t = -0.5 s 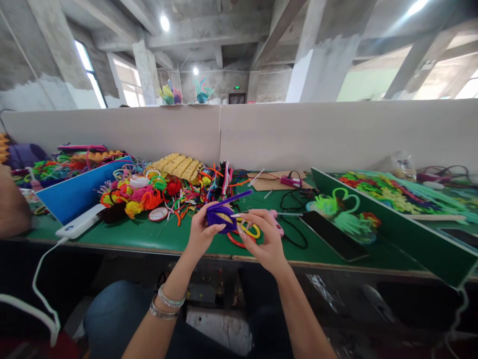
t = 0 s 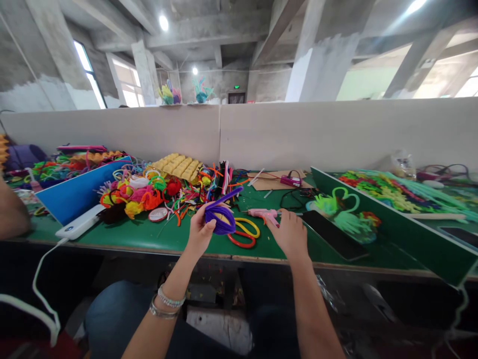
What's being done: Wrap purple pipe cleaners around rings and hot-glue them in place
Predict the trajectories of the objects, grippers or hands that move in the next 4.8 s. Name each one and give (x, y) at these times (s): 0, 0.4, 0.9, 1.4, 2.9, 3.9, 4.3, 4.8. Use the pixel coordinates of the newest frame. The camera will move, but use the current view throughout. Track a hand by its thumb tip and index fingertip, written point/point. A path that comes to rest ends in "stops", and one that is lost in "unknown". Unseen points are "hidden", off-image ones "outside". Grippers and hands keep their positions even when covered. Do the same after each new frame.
purple pipe cleaner ring: (220, 217) (219, 217) (218, 215) (217, 214) (214, 213) (211, 211) stops
pink hot glue gun: (267, 215) (268, 216) (278, 197) (258, 203) (262, 205) stops
left hand: (214, 223)/(221, 205) (215, 220)/(221, 205) (211, 217)/(218, 202) (225, 225)/(218, 200) (223, 219)/(215, 199) (213, 214)/(207, 199) (211, 211)/(207, 198) (207, 207)/(205, 196)
right hand: (268, 218)/(278, 213) (263, 222)/(277, 220) (269, 209)/(280, 208) (255, 218)/(268, 209) (260, 217)/(269, 210) stops

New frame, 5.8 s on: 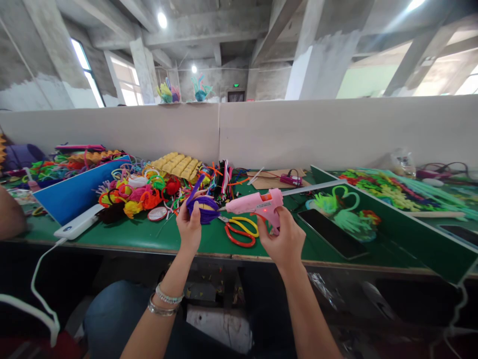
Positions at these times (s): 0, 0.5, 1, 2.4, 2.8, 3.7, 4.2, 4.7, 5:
purple pipe cleaner ring: (203, 207) (204, 208) (210, 207) (223, 217) (220, 215) (216, 214) stops
pink hot glue gun: (264, 204) (269, 199) (273, 214) (277, 217) stops
left hand: (196, 203)/(200, 194) (195, 201)/(202, 193) (203, 200)/(208, 194) (231, 224)/(228, 208) (227, 219)/(226, 207) (211, 208)/(214, 205) (208, 206)/(211, 204) (203, 204)/(210, 202) (204, 204)/(209, 203)
right hand: (261, 215)/(269, 208) (266, 210)/(277, 204) (269, 219)/(281, 217) (239, 219)/(239, 217) (237, 221)/(238, 225) (234, 221)/(233, 227) (229, 222)/(228, 229) (228, 223)/(228, 234) (227, 224)/(228, 235)

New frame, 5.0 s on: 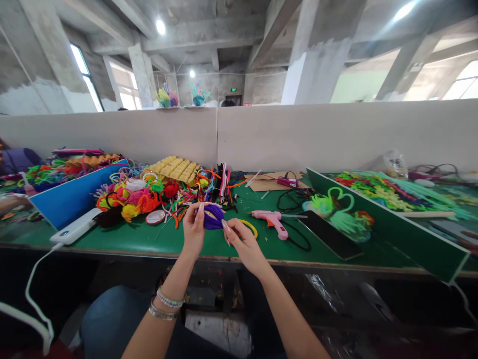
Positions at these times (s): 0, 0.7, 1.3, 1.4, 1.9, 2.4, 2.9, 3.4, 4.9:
purple pipe cleaner ring: (212, 215) (211, 218) (215, 222) (215, 223) (217, 226) (219, 226) (220, 227) (219, 222) (218, 229)
left hand: (202, 207)/(207, 206) (215, 226)/(208, 205) (227, 240)/(223, 210) (229, 240)/(225, 213) (229, 237)/(225, 216) (229, 235)/(226, 217) (233, 236)/(228, 219) (234, 235)/(224, 213) (230, 241)/(217, 217)
right hand: (225, 227)/(226, 238) (227, 229)/(229, 240) (230, 227)/(230, 237) (230, 228)/(230, 236) (234, 229)/(229, 233) (234, 230)/(231, 230) (236, 231)/(231, 230) (235, 229)/(232, 230) (234, 232)/(236, 240)

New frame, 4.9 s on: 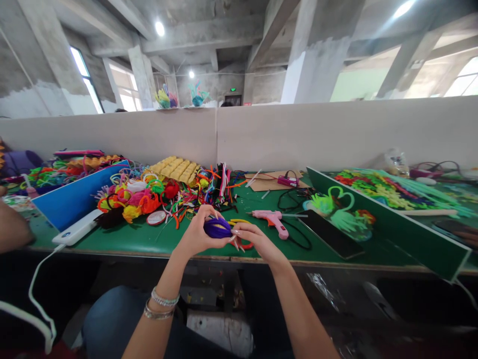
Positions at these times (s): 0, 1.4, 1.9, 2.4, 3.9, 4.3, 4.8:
purple pipe cleaner ring: (218, 228) (222, 228) (222, 228) (222, 229) (224, 222) (225, 220) (226, 217)
left hand: (230, 241)/(217, 217) (231, 239)/(217, 224) (232, 240)/(216, 223) (231, 241)/(215, 227) (237, 234)/(224, 201) (237, 230)/(230, 207) (235, 228)/(227, 205)
right hand: (233, 231)/(236, 240) (241, 229)/(241, 240) (241, 228)/(240, 239) (241, 230)/(239, 238) (235, 231)/(225, 233) (232, 231)/(226, 240) (231, 230)/(229, 243)

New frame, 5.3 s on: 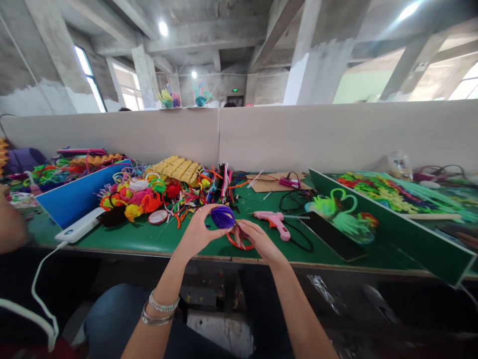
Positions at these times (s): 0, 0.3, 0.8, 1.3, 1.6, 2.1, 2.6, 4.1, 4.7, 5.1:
purple pipe cleaner ring: (223, 216) (222, 219) (221, 216) (215, 216) (220, 214) (215, 212) (213, 208) (206, 211) (209, 215) (202, 214)
red and yellow scissors: (238, 234) (238, 234) (238, 234) (238, 234) (238, 234) (238, 234) (237, 231) (240, 225) (235, 229) (225, 229)
left hand: (229, 229)/(224, 207) (227, 230)/(225, 210) (228, 225)/(222, 207) (204, 201)/(222, 210) (225, 217)/(223, 209) (224, 217)/(214, 205) (218, 212)/(211, 199) (215, 215)/(204, 207) (216, 219)/(207, 212) (211, 219)/(201, 213)
right hand: (238, 223)/(237, 236) (234, 226)/(236, 239) (231, 238)/(233, 242) (235, 237)/(237, 246) (235, 235)/(236, 244) (237, 237)/(242, 229) (241, 240)/(243, 229) (232, 228)/(242, 219) (229, 229)/(235, 223) (220, 227)/(226, 224)

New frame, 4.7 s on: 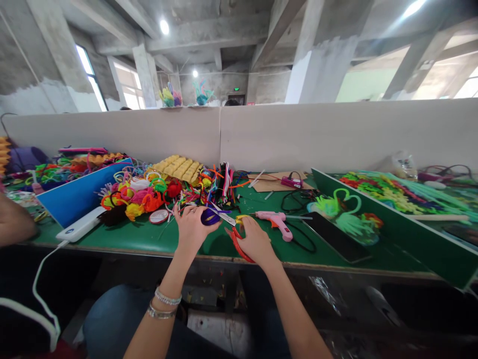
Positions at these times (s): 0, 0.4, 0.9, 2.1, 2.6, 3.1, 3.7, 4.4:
purple pipe cleaner ring: (211, 215) (203, 214) (200, 213) (217, 219) stops
red and yellow scissors: (238, 229) (227, 229) (220, 224) (246, 231) stops
left hand: (218, 219)/(209, 212) (213, 219)/(203, 212) (209, 217)/(199, 212) (225, 223)/(216, 207) (226, 223)/(216, 208) (227, 224)/(217, 209) stops
right hand: (231, 230)/(237, 223) (222, 227)/(228, 224) (214, 222)/(225, 225) (225, 227)/(230, 234) (226, 226)/(229, 237) stops

